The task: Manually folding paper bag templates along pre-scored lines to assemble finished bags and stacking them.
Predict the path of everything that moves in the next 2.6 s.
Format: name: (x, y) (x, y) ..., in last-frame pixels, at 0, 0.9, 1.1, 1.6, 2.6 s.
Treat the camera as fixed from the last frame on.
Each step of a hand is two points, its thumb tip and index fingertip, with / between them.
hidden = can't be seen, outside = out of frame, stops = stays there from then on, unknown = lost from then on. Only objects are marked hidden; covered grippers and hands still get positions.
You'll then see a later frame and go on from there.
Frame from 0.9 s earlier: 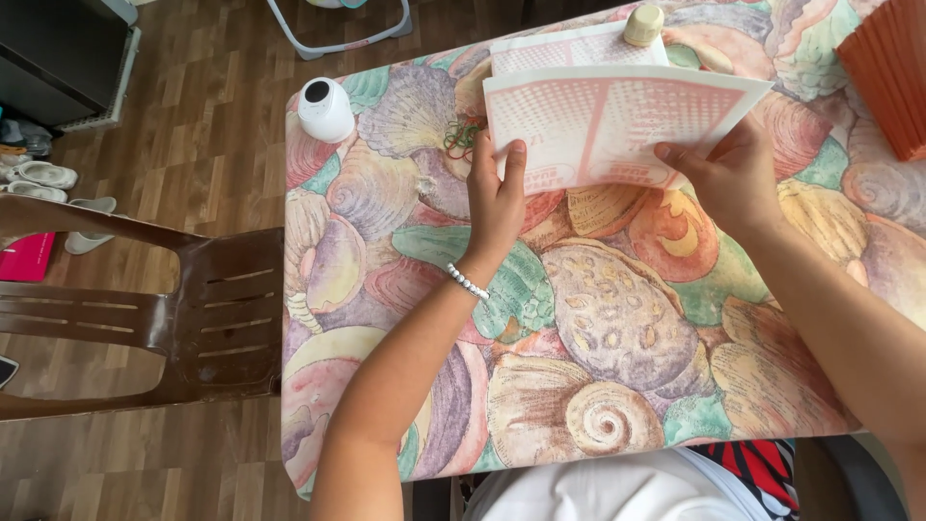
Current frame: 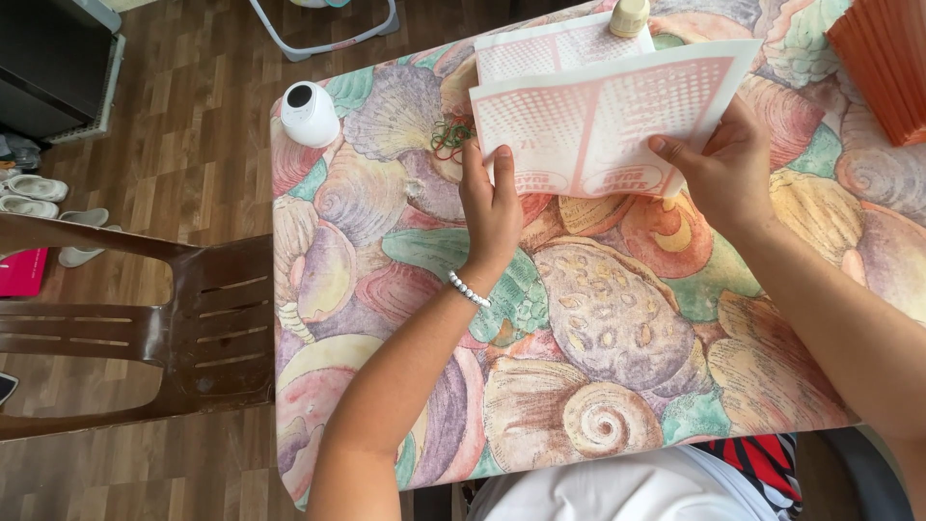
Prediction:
white and pink printed paper bag template: (600, 124) (596, 127) (595, 128) (591, 128) (606, 275)
left hand: (502, 150)/(503, 154) (500, 155)/(496, 129) (499, 155)/(493, 131) (497, 155)/(496, 137) (502, 226)/(497, 200)
right hand: (653, 142)/(680, 105) (645, 148)/(664, 131) (644, 150)/(661, 148) (651, 132)/(769, 17) (582, 200)/(582, 201)

